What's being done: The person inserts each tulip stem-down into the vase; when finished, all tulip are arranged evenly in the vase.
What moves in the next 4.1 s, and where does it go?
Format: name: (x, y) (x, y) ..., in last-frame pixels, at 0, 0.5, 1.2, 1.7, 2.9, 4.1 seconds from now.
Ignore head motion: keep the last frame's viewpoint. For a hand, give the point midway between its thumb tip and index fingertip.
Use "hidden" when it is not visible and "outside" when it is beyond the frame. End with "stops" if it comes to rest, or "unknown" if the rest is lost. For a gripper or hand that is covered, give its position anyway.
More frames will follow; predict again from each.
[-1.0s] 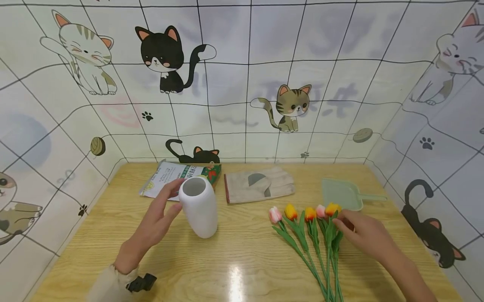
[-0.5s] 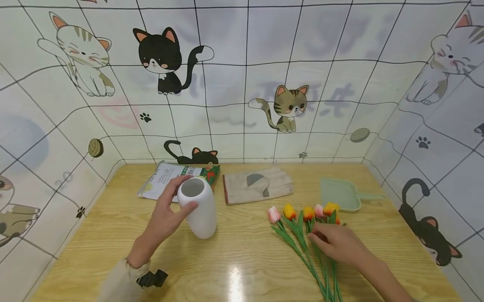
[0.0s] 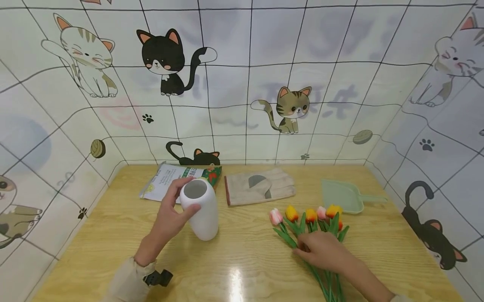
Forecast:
pink tulip: (293, 245) (301, 244) (310, 239) (300, 233) (295, 197) (257, 164)
right hand: (300, 255) (309, 254) (320, 247) (309, 241) (300, 207) (257, 173)

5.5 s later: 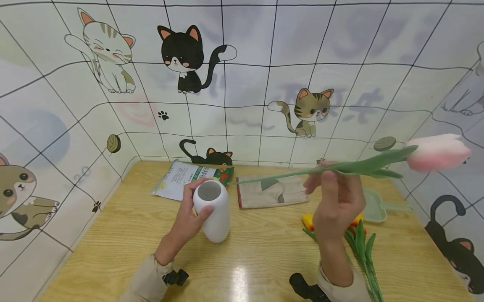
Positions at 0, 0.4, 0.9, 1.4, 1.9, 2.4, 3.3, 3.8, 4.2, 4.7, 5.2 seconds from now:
pink tulip: (344, 168) (319, 170) (292, 171) (272, 171) (254, 176) (237, 180) (224, 184) stops
right hand: (328, 167) (305, 171) (282, 173) (264, 177) (249, 184) (233, 188) (226, 195) (234, 193) (254, 193) (298, 207) (326, 226)

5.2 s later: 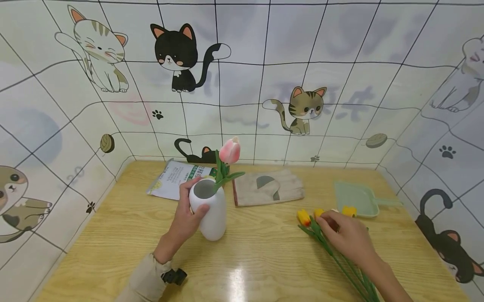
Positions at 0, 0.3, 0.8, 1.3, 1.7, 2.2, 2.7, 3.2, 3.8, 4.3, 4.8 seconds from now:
yellow tulip: (321, 240) (321, 240) (321, 240) (322, 242) (326, 241) (319, 233) (299, 217) (270, 200) (255, 172) (280, 151) (322, 145)
right hand: (320, 222) (325, 231) (324, 249) (329, 254) (335, 253) (325, 244) (307, 227) (277, 211) (257, 181) (276, 162) (312, 150)

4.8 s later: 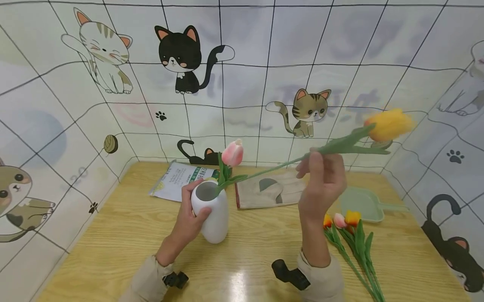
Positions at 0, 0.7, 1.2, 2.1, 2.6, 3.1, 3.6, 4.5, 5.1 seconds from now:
yellow tulip: (327, 149) (307, 152) (273, 157) (254, 158) (240, 166) (213, 186) (209, 187) (217, 183) (217, 183)
right hand: (316, 154) (297, 156) (265, 165) (247, 170) (233, 176) (219, 197) (216, 198) (230, 192) (250, 196)

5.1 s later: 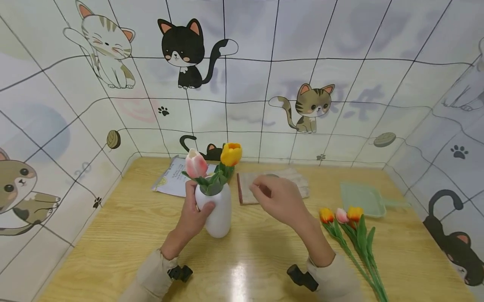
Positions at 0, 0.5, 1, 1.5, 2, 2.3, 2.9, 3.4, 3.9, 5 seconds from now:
orange-yellow tulip: (340, 240) (340, 240) (340, 240) (340, 240) (340, 240) (340, 240) (345, 239) (348, 232) (339, 213) (302, 189)
right hand: (254, 191) (292, 202) (320, 219) (339, 231) (345, 246) (346, 250) (356, 251) (353, 241) (344, 225) (305, 197)

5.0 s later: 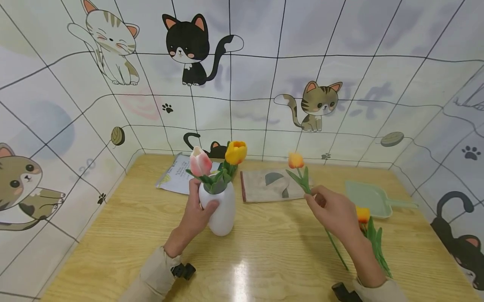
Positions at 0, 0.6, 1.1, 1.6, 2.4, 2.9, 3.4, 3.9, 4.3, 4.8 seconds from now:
orange-yellow tulip: (308, 190) (285, 167) (280, 161) (312, 161) (348, 176) (285, 176) (257, 174) (234, 179) (222, 185) (221, 185)
right hand: (310, 197) (287, 175) (280, 170) (308, 168) (335, 175) (278, 181) (254, 182) (234, 188) (225, 192) (226, 194)

